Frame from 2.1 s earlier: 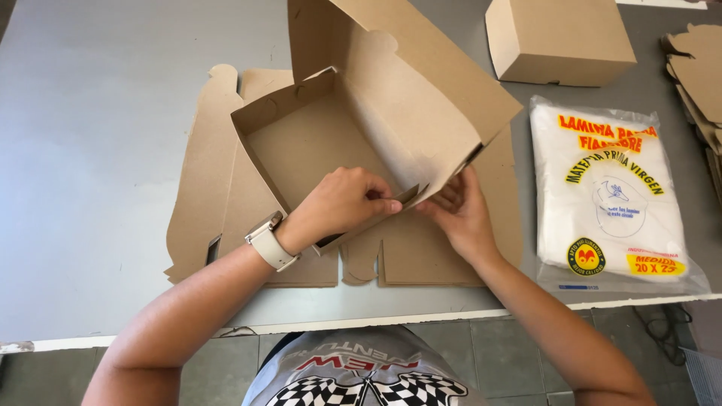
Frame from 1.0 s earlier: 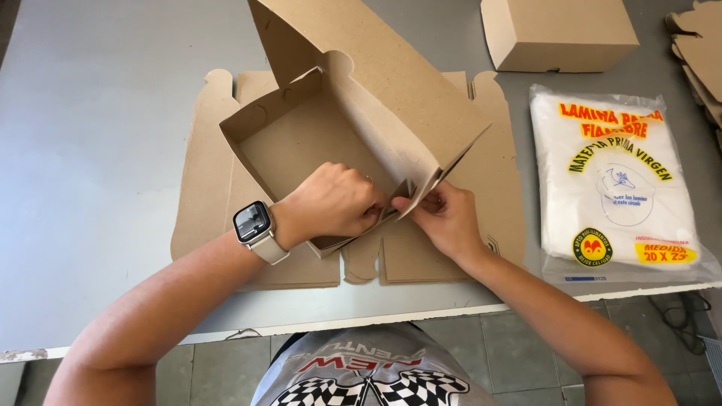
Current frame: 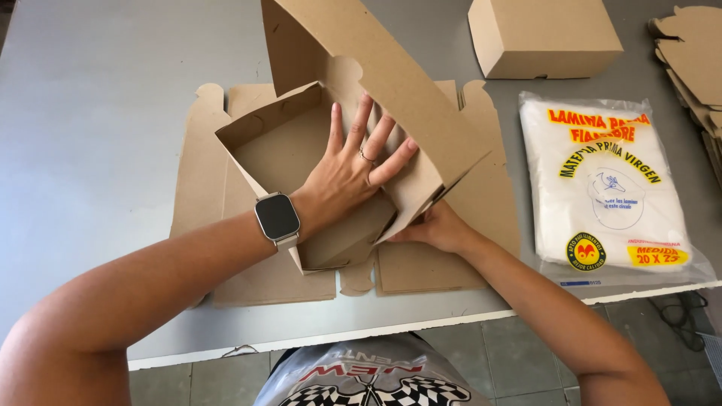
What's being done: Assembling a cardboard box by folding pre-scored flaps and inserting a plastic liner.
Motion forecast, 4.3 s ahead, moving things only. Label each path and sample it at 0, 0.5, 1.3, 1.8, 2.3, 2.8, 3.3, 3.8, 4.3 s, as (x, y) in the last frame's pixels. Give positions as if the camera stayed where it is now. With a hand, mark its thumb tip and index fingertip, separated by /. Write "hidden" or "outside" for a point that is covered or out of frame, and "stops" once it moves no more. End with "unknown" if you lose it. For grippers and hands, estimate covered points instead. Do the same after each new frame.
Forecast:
brown cardboard box with hinged lid: (350, 138) (348, 140) (365, 149) (344, 164) (357, 170) (369, 181) (351, 154) (362, 157) (360, 155)
left hand: (384, 153)/(423, 143) (329, 134)/(390, 133) (349, 159)/(397, 131) (339, 117)/(339, 148) (294, 124)/(310, 134) (358, 223)/(385, 154) (347, 204)/(370, 151) (380, 266)/(396, 249) (383, 260)/(396, 235)
right hand: (389, 235)/(380, 204) (388, 246)/(379, 188) (479, 176)/(469, 172) (410, 187)/(420, 174) (471, 132)/(434, 124) (418, 184)/(413, 160) (532, 163)/(530, 164) (590, 174)/(591, 152) (612, 151)/(625, 154)

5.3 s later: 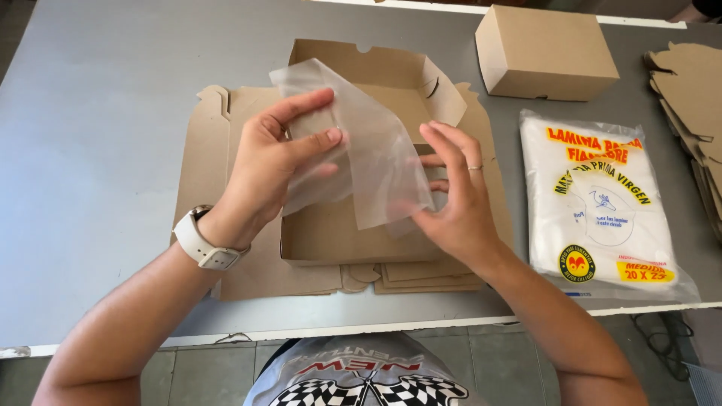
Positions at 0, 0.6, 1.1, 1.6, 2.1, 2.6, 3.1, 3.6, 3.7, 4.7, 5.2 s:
brown cardboard box with hinged lid: (370, 152) (372, 150) (373, 149) (369, 154) (370, 151) (371, 150) (377, 133) (375, 198) (379, 201) (381, 202) (375, 194)
translucent plastic liner sheet: (352, 147) (377, 198) (380, 200) (371, 211) (370, 208) (372, 201) (372, 201) hidden hidden hidden hidden
left hand: (338, 136)/(331, 95) (311, 220)/(294, 145) (367, 255)/(387, 208) (362, 255)/(375, 203) (313, 233)/(363, 196) (280, 35)/(277, 59) (273, 105)/(310, 62) (267, 187)/(301, 170) (267, 187)/(304, 176) (280, 231)/(320, 188) (312, 247)/(310, 176)
right hand: (393, 207)/(424, 136) (435, 187)/(463, 123) (431, 185)/(430, 182) (401, 262)/(383, 193) (400, 257)/(388, 184) (497, 56)/(475, 79) (489, 100)/(488, 59) (468, 203)/(465, 190) (462, 205)/(460, 200) (463, 254)/(448, 225) (480, 234)/(464, 211)

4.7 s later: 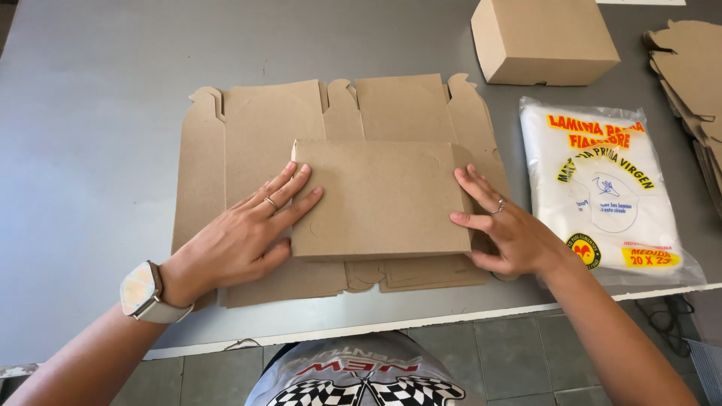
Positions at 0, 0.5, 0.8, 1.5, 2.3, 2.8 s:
brown cardboard box with hinged lid: (381, 200) (375, 192) (371, 190) (367, 189) stops
left hand: (281, 237)/(320, 192) (315, 252)/(308, 179) (324, 251)/(307, 172) (335, 246)/(311, 168) (339, 247)/(311, 169) (327, 228)/(302, 161)
right hand: (467, 248)/(451, 221) (484, 228)/(466, 205) (460, 231)/(460, 223) (452, 228)/(450, 224) (437, 246)/(468, 194) (442, 234)/(451, 185)

